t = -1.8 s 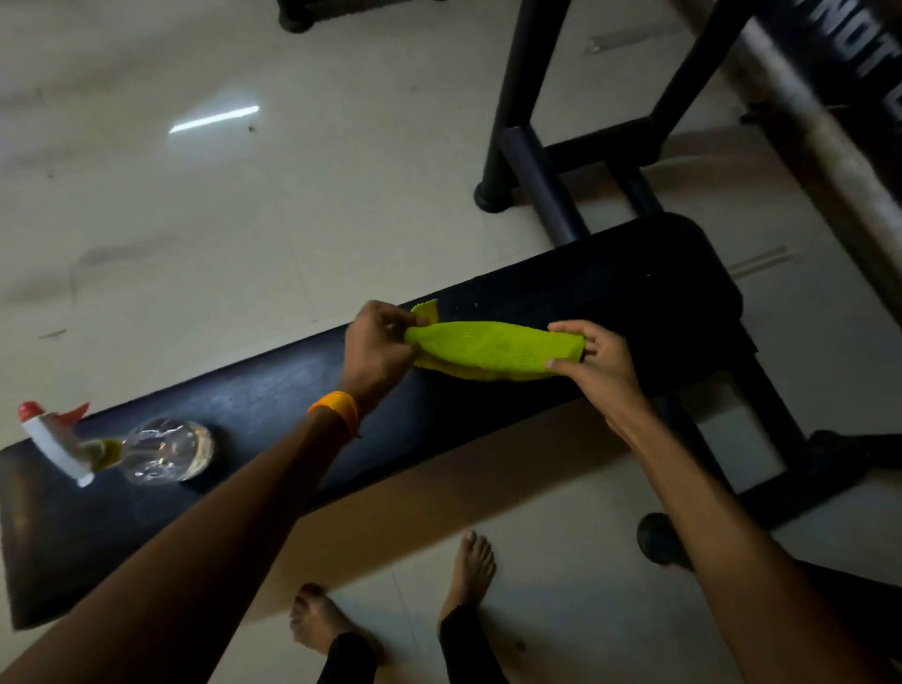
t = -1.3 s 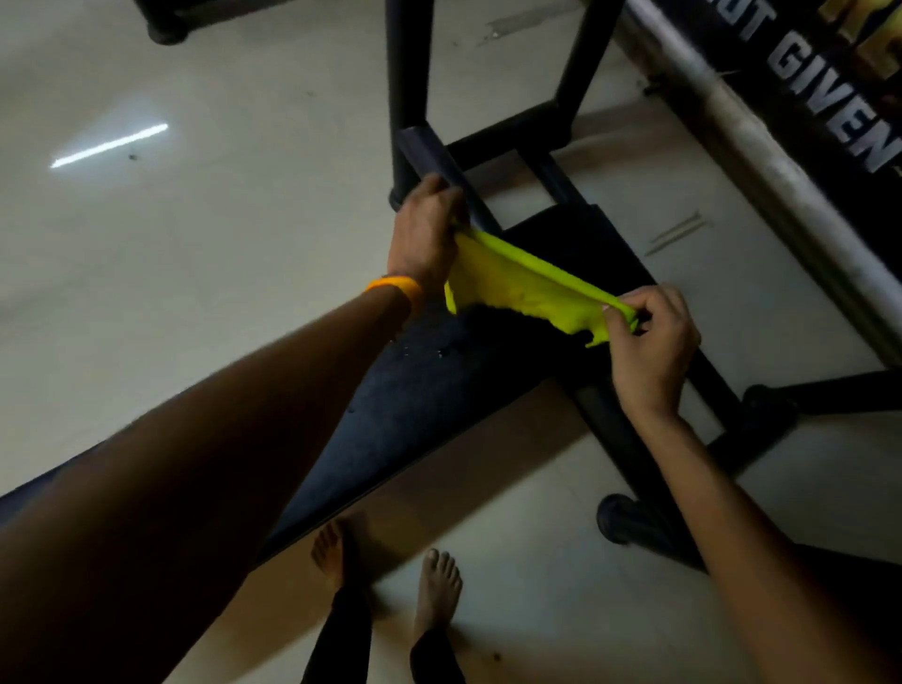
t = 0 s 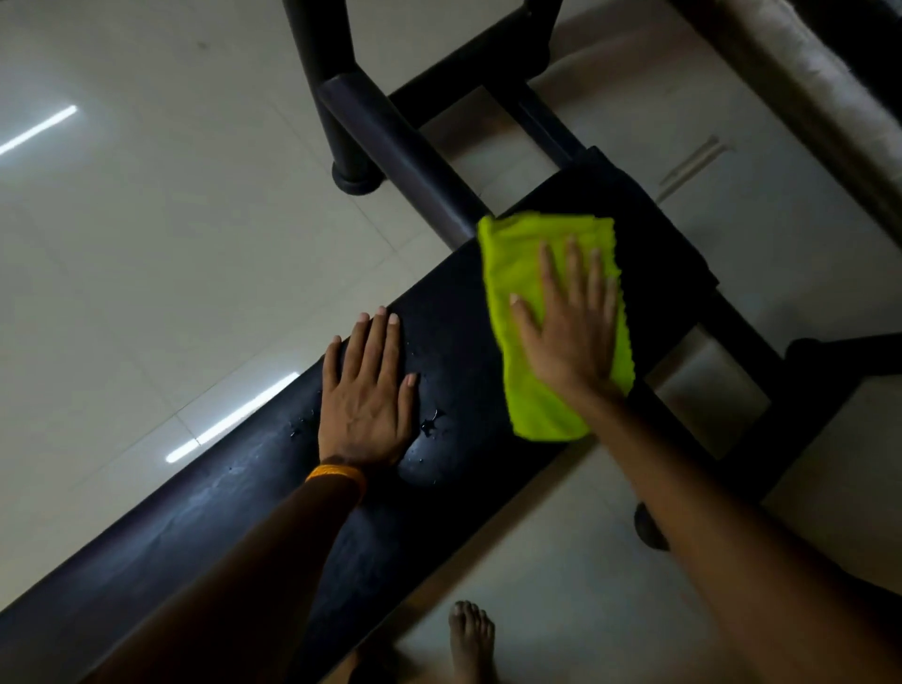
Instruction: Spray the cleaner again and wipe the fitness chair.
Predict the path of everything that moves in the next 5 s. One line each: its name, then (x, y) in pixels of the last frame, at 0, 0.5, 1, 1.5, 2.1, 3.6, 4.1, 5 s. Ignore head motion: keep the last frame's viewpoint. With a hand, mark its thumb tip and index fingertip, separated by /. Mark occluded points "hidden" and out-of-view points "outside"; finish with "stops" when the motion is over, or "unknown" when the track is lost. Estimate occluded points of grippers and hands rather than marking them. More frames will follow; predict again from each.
lime green cleaning cloth: (552, 322) (518, 352) (553, 316) (556, 283) (544, 421) (598, 264) (592, 352) (569, 333)
left hand: (408, 371)/(387, 318) (409, 371)/(387, 318) (408, 372)/(387, 320) (407, 373)/(386, 321) (415, 370)/(393, 315) (520, 331)/(516, 267) stops
right hand: (519, 298)/(551, 250) (479, 332)/(529, 271) (518, 271)/(545, 221) (524, 237)/(565, 197) (523, 395)/(579, 359) (564, 239)/(582, 192) (568, 327)/(610, 285) (540, 296)/(579, 251)

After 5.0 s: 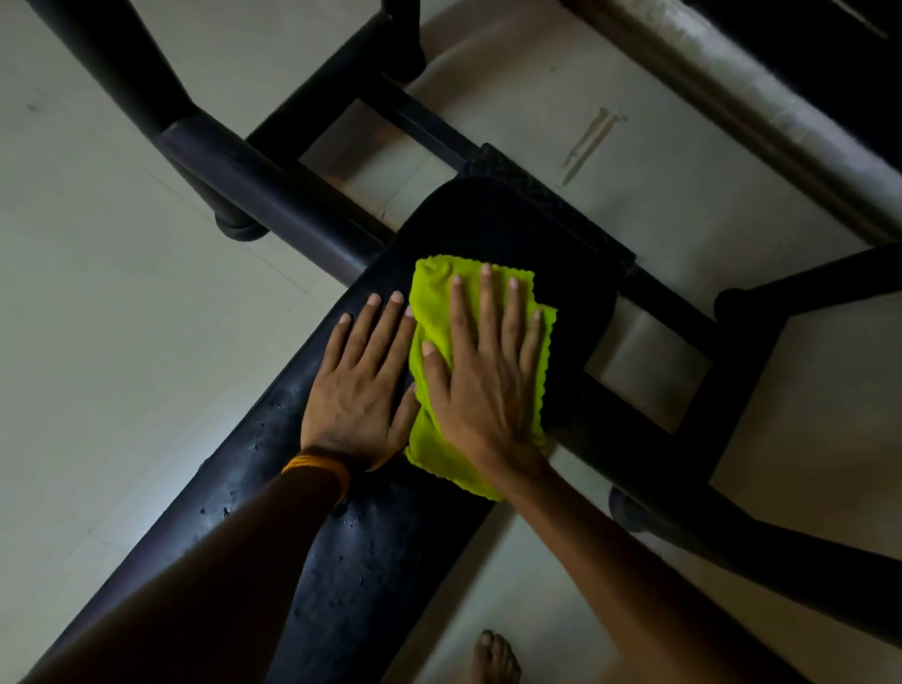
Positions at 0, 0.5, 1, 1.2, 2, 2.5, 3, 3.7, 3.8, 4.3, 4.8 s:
lime green cleaning cloth: (476, 374) (476, 383) (429, 462) (436, 389) (411, 443) (418, 467) (361, 480) (352, 496) (342, 499) (270, 578) (339, 610)
left hand: (421, 377)/(406, 311) (424, 378)/(408, 312) (334, 500)/(275, 447) (332, 499)/(274, 446) (333, 499)/(274, 444) (325, 507)/(267, 453) (206, 666)/(110, 639) (206, 667)/(110, 642) (204, 668)/(107, 643) (204, 670)/(104, 648) (203, 670)/(103, 650)
right hand: (436, 341)/(467, 282) (438, 358)/(458, 301) (372, 463)/(394, 393) (381, 354)/(400, 286) (362, 429)/(352, 360) (354, 463)/(368, 394) (286, 497)/(293, 417) (269, 485)/(263, 408) (253, 493)/(263, 416) (187, 628)/(143, 575) (302, 640)/(287, 560)

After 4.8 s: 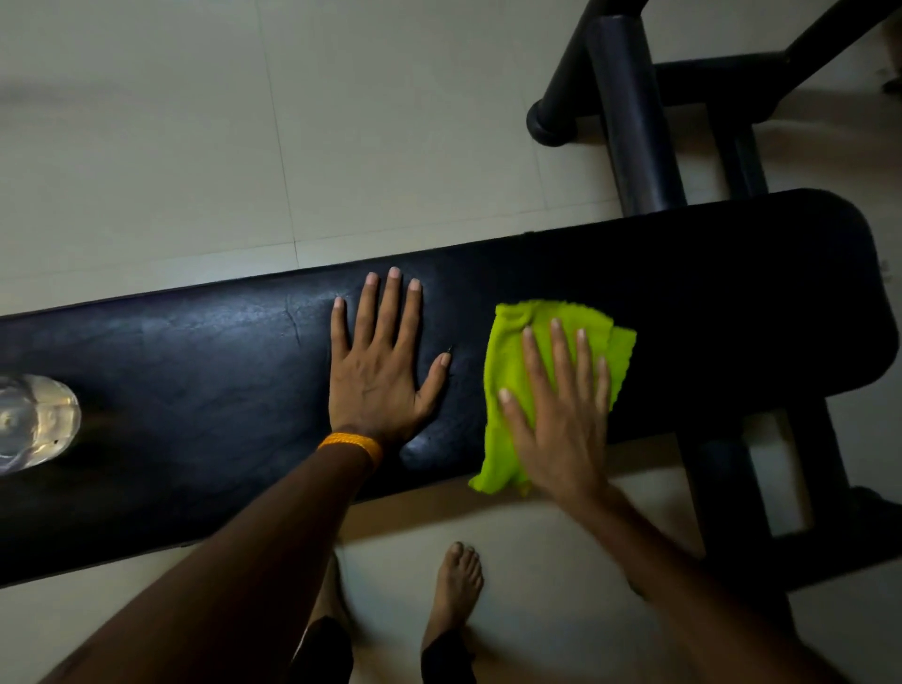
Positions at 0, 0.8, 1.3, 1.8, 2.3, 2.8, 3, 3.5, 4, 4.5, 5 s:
lime green cleaning cloth: (547, 391) (481, 389) (445, 385) (453, 365) (546, 355) (564, 358) (496, 400) (435, 389) (357, 404) (290, 413) (341, 412)
left hand: (440, 350)/(406, 283) (347, 374)/(295, 312) (351, 378)/(300, 314) (351, 380)/(303, 314) (350, 380)/(301, 314) (350, 379)/(300, 314) (349, 378)/(298, 314) (317, 398)/(275, 336) (234, 445)/(184, 388) (188, 476)/(150, 417) (171, 482)/(148, 422)
right hand: (509, 387)/(535, 333) (420, 380)/(448, 322) (385, 384)/(386, 319) (401, 335)/(390, 280) (526, 312)/(547, 264) (543, 311)/(592, 279) (451, 395)/(496, 342) (384, 381)/(412, 318) (297, 405)/(306, 335) (238, 409)/(219, 351) (335, 392)/(312, 330)

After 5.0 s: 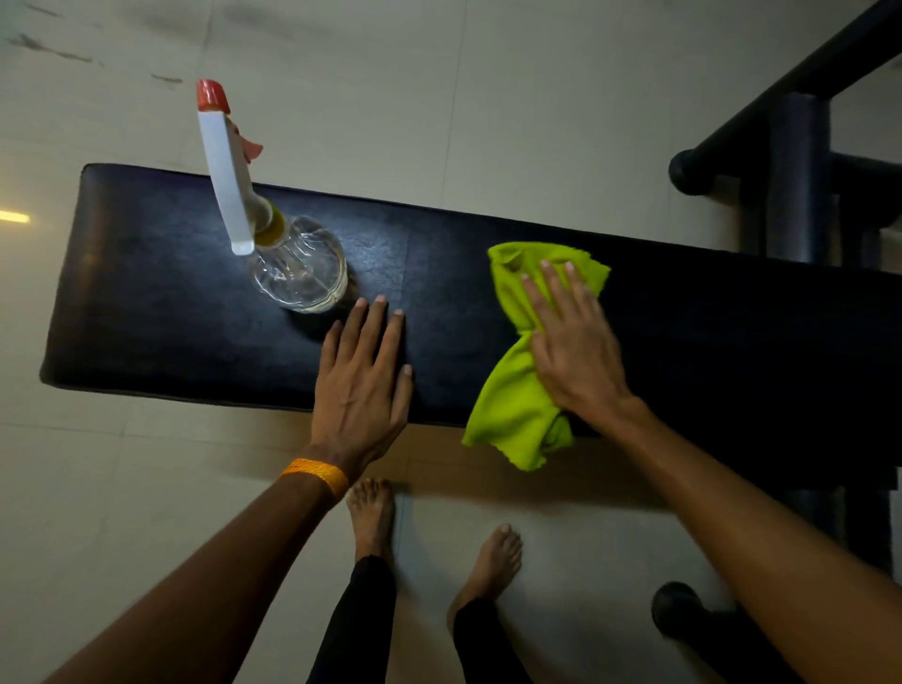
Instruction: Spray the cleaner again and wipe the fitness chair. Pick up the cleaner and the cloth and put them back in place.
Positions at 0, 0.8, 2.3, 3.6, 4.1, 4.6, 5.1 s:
lime green cleaning cloth: (536, 353) (562, 295) (642, 349) (392, 342) (485, 314) (587, 332) hidden
clear spray bottle with white and red trigger head: (276, 234) (276, 234) (276, 234) (276, 234) (276, 234) (343, 284) hidden
left hand: (403, 363)/(391, 310) (451, 336)/(444, 288) (541, 378)/(530, 321) (318, 396)/(304, 346) (304, 287)/(225, 221) (382, 190)/(375, 187) unknown
right hand: (539, 334)/(532, 278) (564, 271)/(578, 261) (648, 364)/(640, 323) (384, 364)/(372, 327) (500, 319)/(490, 293) (607, 307)/(600, 270) unknown

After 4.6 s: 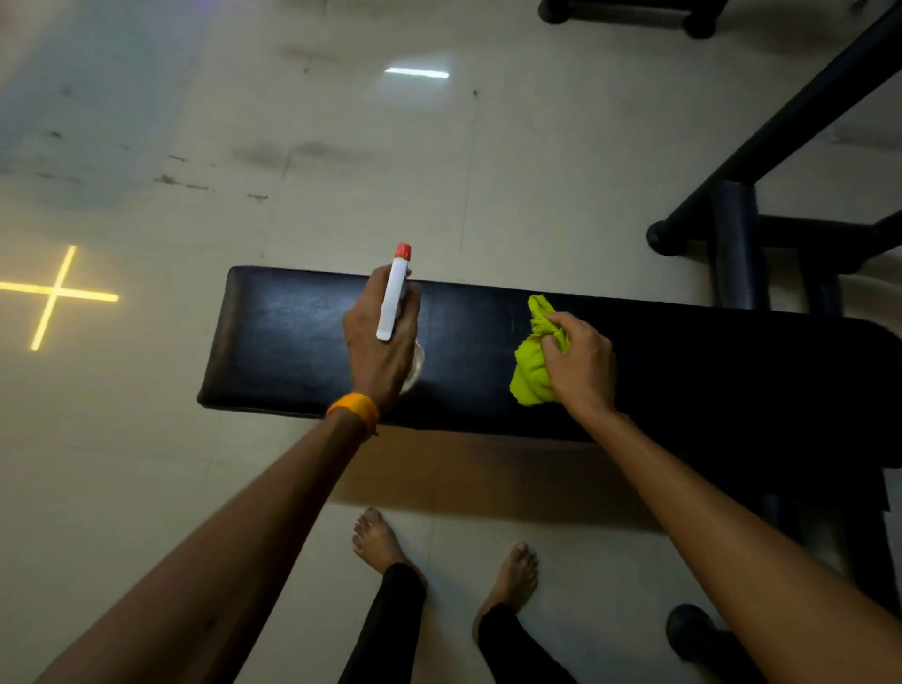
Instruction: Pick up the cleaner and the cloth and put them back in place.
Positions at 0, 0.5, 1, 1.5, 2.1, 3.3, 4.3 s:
lime green cleaning cloth: (538, 355) (818, 410) outside hidden hidden hidden outside
clear spray bottle with white and red trigger head: (395, 330) (719, 378) hidden hidden hidden hidden outside
left hand: (414, 285)/(411, 283) (791, 256)/(814, 208) unknown
right hand: (547, 339)/(544, 318) (852, 393)/(838, 337) outside unknown

